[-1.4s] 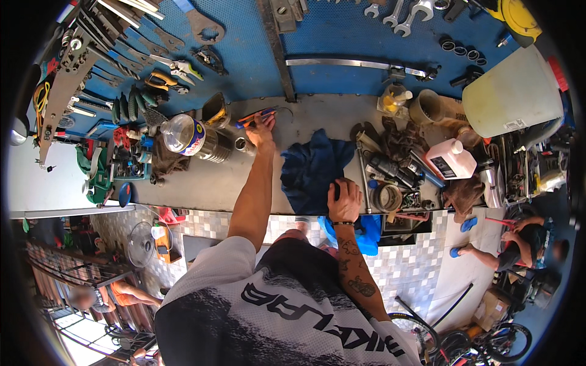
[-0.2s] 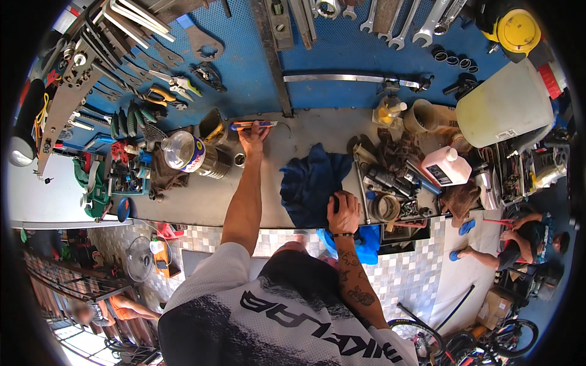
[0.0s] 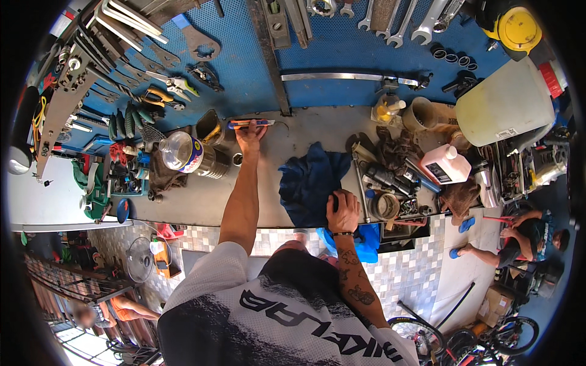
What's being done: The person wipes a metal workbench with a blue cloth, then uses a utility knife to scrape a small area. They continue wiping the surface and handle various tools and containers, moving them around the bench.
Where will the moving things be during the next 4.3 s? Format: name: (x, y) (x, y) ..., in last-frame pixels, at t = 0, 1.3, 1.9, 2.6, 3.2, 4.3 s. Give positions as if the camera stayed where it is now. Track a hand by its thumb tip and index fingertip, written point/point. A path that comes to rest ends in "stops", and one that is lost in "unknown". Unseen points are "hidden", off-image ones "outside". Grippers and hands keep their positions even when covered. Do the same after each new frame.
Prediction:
left hand: (253, 120)/(249, 119) (256, 122)/(249, 123) (258, 120)/(253, 119) (263, 118)/(258, 118) stops

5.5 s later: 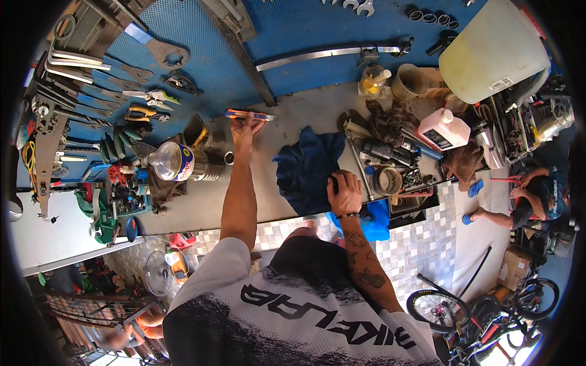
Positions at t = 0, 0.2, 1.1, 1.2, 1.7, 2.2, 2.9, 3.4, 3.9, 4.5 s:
orange and blue utility knife: (249, 115) (253, 116) (276, 150) (278, 155) (274, 149) (272, 145) (271, 143) (269, 142) (266, 138) (271, 139)
left hand: (251, 113)/(247, 113) (253, 114)/(249, 114) (278, 151)/(276, 139) (278, 156)/(279, 139) (275, 150)/(276, 135) (274, 149)/(274, 132) (271, 143)/(263, 126) (270, 145)/(262, 126) (268, 141)/(261, 124) (273, 142)/(267, 123)

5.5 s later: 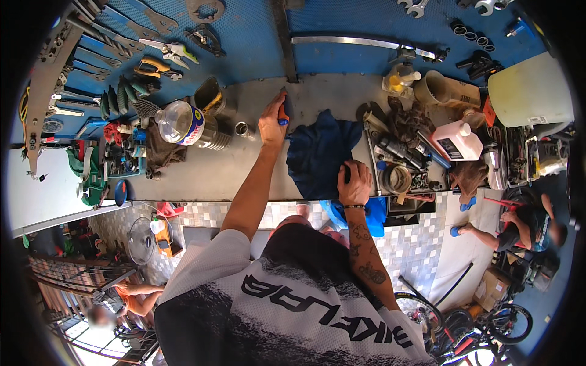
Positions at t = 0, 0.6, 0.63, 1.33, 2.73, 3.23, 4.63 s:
orange and blue utility knife: (282, 111) (280, 113) (281, 115) (285, 114) (295, 113) (273, 149) (266, 141)
left hand: (285, 116)/(285, 100) (282, 115)/(283, 101) (281, 114)/(282, 102) (284, 112)/(285, 98) (298, 119)/(299, 105) (272, 152)/(271, 136) (268, 142)/(269, 128)

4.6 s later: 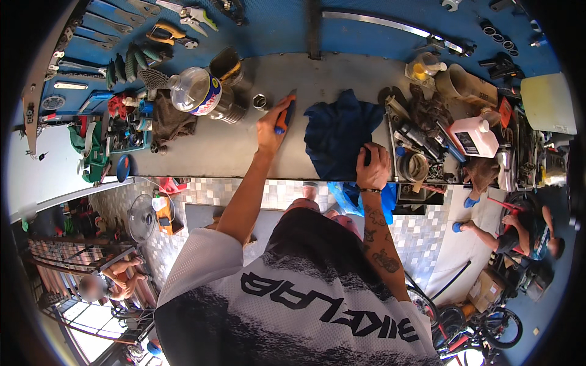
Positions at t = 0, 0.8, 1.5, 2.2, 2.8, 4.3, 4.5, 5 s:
orange and blue utility knife: (283, 117) (256, 192) (276, 212) (262, 211) (239, 267) (187, 204) (177, 199) (161, 208)
dark blue cloth: (341, 134) (308, 81) (314, 76) (329, 174) (342, 133) (317, 143) (294, 167) (213, 164)
left hand: (284, 117)/(287, 103) (259, 191)/(249, 179) (280, 209)/(270, 198) (268, 209)/(260, 199) (242, 266)/(235, 259) (189, 203)/(187, 194) (179, 198)/(177, 190) (161, 208)/(161, 203)
right hand: (362, 149)/(368, 144) (302, 85)/(298, 58) (328, 65)/(317, 50) (335, 173)/(320, 168) (348, 143)/(333, 129) (329, 151)/(321, 136) (295, 172)/(287, 162) (208, 172)/(203, 165)

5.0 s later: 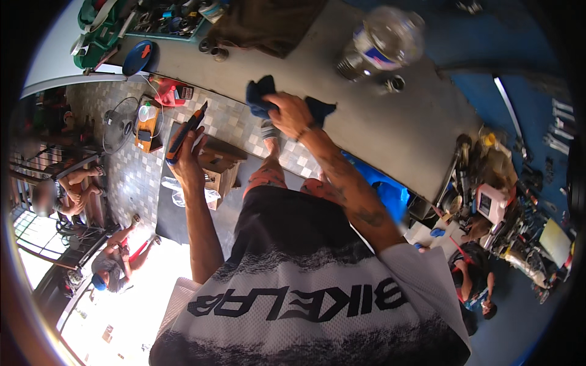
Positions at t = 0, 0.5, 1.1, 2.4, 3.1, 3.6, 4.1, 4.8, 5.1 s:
orange and blue utility knife: (187, 132) (147, 139) (145, 142) (138, 115) (193, 77) (279, 104) (366, 135) (373, 128) (373, 128)
dark blue cloth: (284, 103) (219, 80) (212, 79) (255, 72) (330, 126) (443, 106) (450, 119) stops
long blue-handled wrench: hidden hidden hidden hidden hidden hidden (470, 199) (471, 185) (486, 192)
left hand: (190, 133)/(187, 124) (150, 137)/(151, 131) (148, 141)/(152, 136) (142, 114)/(144, 107) (198, 78)/(202, 68) (286, 108)/(287, 94) (355, 134)/(378, 126) (421, 155)/(437, 149) (425, 147)/(435, 143)
right hand: (273, 109)/(267, 97) (228, 86)/(224, 78) (234, 91)/(228, 82) (283, 84)/(283, 63) (331, 139)/(326, 124) (433, 109)/(444, 97) (470, 179)/(475, 175) (466, 199)/(478, 190) (486, 212)/(492, 205)

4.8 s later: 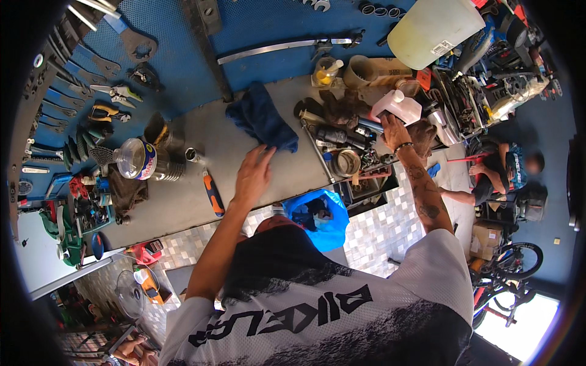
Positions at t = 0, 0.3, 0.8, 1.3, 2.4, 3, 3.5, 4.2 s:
dark blue cloth: (261, 117) (260, 119) (248, 138) (250, 141) stops
long blue-handled wrench: (366, 123) (370, 114) (344, 116) (290, 131) (289, 137) stops
black bicycle shock absorber: (340, 136) (340, 136) (340, 136) (340, 136) (344, 133) (373, 294) (351, 280) (392, 268)
left hand: (268, 167)/(273, 149) (278, 153)/(281, 142) (228, 155)/(223, 146) (239, 181)/(238, 165) (291, 171)/(296, 165) (414, 146)/(417, 140) (363, 209)/(365, 205) (411, 159)/(414, 151)
right hand: (383, 134)/(382, 116) (399, 124)/(396, 112) (365, 146)/(358, 157) (304, 169)/(312, 156) (357, 136)/(363, 117) (372, 308)/(373, 309) (355, 291)/(359, 292) (395, 280)/(399, 278)

